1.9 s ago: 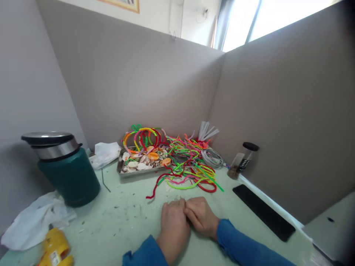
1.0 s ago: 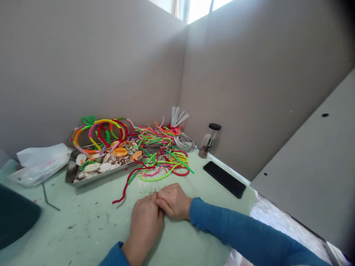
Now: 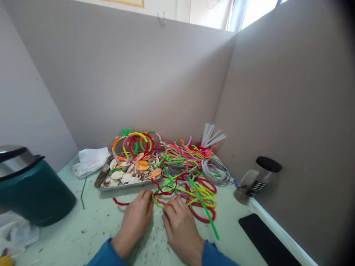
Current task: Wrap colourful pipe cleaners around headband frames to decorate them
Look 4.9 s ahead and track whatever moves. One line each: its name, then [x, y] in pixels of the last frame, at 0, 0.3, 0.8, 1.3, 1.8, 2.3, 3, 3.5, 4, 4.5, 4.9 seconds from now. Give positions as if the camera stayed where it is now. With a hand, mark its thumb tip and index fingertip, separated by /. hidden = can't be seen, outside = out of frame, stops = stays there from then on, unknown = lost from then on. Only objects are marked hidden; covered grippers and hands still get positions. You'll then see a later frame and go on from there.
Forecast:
pink pipe cleaner: [176, 197] [165, 204] [165, 200] [164, 195] [167, 190] [159, 198] [155, 197] [155, 194] [149, 193] [144, 188] [140, 189]
left hand: [150, 199]/[154, 194] [148, 200]/[151, 200] [157, 203]/[161, 202] [155, 194]/[154, 198] [146, 187]/[145, 184] [158, 196]/[158, 200] [147, 187]/[149, 188] [150, 189]/[153, 197] [153, 191]/[158, 196] [151, 190]/[155, 196] [154, 191]/[157, 201]
right hand: [167, 215]/[164, 215] [172, 205]/[170, 206] [171, 201]/[167, 202] [168, 197]/[169, 198] [170, 197]/[169, 198] [164, 203]/[163, 201] [164, 206]/[164, 210] [166, 201]/[163, 200] [164, 203]/[163, 209] [167, 200]/[164, 202] [167, 201]/[163, 201]

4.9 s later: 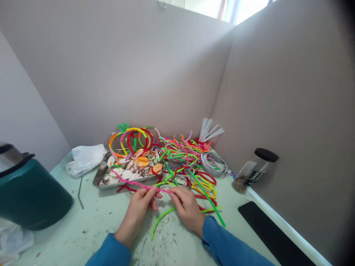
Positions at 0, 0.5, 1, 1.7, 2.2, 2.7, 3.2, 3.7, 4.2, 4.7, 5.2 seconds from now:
pink pipe cleaner: [141, 185] [139, 183] [138, 182] [122, 185] [123, 187] [123, 186] [126, 185] [124, 186] [126, 185] [126, 185] [132, 182]
scissors with red and yellow handles: [200, 194] [200, 194] [200, 194] [193, 198] [194, 198] [200, 199] [179, 204] [181, 205] [184, 205] stops
left hand: [158, 185]/[161, 196] [162, 189]/[162, 195] [160, 188]/[160, 191] [154, 184]/[153, 186] [153, 185]/[152, 188] [151, 183]/[151, 187] [151, 181]/[152, 186] [153, 183]/[154, 185] [154, 183]/[155, 186] [154, 183]/[155, 186] [152, 183]/[153, 188]
right hand: [172, 195]/[167, 196] [169, 199]/[169, 206] [170, 198]/[171, 206] [196, 195]/[194, 195] [205, 200]/[193, 185] [204, 203]/[196, 182] [185, 216]/[183, 198] [184, 214]/[183, 198] [184, 214]/[183, 198] [184, 216]/[183, 199] [183, 216]/[183, 202]

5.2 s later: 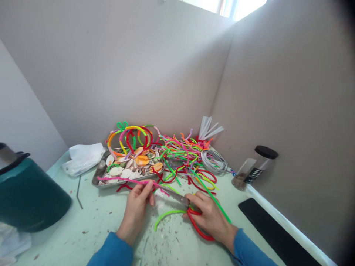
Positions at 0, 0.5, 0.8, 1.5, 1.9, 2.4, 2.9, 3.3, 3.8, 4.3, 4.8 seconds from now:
pink pipe cleaner: [133, 181] [132, 182] [131, 183] [136, 184] [157, 178] [157, 177] [146, 172] [138, 176] [133, 178] [131, 178] [129, 177]
scissors with red and yellow handles: [190, 205] [190, 205] [193, 202] [180, 194] [178, 198] [175, 205] [178, 201] [181, 199] [183, 195] stops
left hand: [153, 182]/[154, 187] [153, 181]/[155, 185] [152, 181]/[155, 184] [161, 186]/[163, 186] [159, 185]/[164, 190] [163, 188]/[164, 194] [165, 188]/[161, 194] [158, 184]/[158, 189] [150, 181]/[153, 186] [150, 181]/[153, 185] [151, 181]/[154, 183]
right hand: [185, 214]/[185, 200] [184, 215]/[185, 205] [189, 208]/[189, 201] [169, 199]/[171, 188] [175, 201]/[172, 195] [171, 208]/[166, 201] [173, 204]/[170, 200] [177, 202]/[174, 198] [179, 202]/[180, 191] stops

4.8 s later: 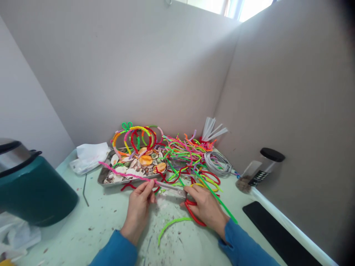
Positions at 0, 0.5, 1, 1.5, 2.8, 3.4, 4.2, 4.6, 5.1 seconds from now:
pink pipe cleaner: [134, 177] [134, 176] [137, 177] [139, 177] [139, 174] [148, 175] [153, 192] [158, 202] [178, 214]
scissors with red and yellow handles: [186, 197] [186, 197] [186, 198] [186, 197] [197, 193] stops
left hand: [155, 181]/[158, 183] [155, 181]/[158, 184] [155, 181]/[158, 184] [155, 181]/[158, 184] [156, 181]/[155, 184] [158, 183]/[157, 184] [148, 179]/[147, 181] [145, 178]/[145, 178] [161, 183]/[162, 186]
right hand: [182, 204]/[183, 193] [181, 204]/[183, 194] [183, 202]/[183, 194] [182, 203]/[183, 195] [200, 198]/[193, 188] [164, 196]/[168, 204] [171, 212]/[175, 214] [178, 219]/[182, 222] [164, 191]/[166, 202]

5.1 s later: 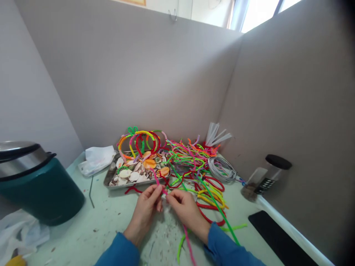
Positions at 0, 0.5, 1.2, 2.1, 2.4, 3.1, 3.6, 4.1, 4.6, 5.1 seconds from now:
pink pipe cleaner: [181, 219] [166, 195] [185, 212] [186, 216] [190, 217] [190, 218] [177, 214] [179, 216] [170, 203] [163, 193]
left hand: [164, 187]/[165, 191] [167, 189]/[164, 202] [167, 191]/[167, 198] [162, 188]/[165, 196] [159, 186]/[163, 190] [155, 183]/[159, 183] [161, 186]/[163, 190] [163, 190]/[162, 192] [162, 188]/[162, 187] [165, 189]/[165, 192]
right hand: [167, 195]/[169, 207] [171, 201]/[172, 206] [170, 201]/[172, 208] [171, 202]/[175, 211] [173, 201]/[178, 210] [173, 201]/[176, 210] [168, 198]/[164, 205] [166, 199]/[164, 207] [167, 197]/[163, 205] [167, 196]/[164, 207]

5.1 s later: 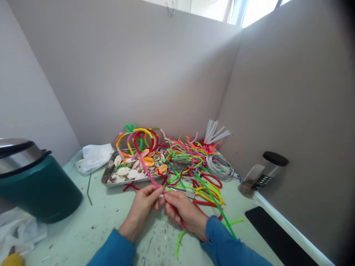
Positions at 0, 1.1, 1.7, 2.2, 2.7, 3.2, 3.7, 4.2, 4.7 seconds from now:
pink pipe cleaner: [161, 190] [154, 185] [152, 185] [149, 182] [146, 181] [139, 181] [125, 180] [129, 179] [128, 172]
left hand: [162, 187]/[163, 189] [164, 189]/[163, 194] [162, 186]/[161, 194] [159, 185]/[157, 195] [158, 185]/[156, 195] [162, 186]/[160, 192] [164, 186]/[160, 196] [161, 185]/[159, 192] [163, 187]/[159, 197]

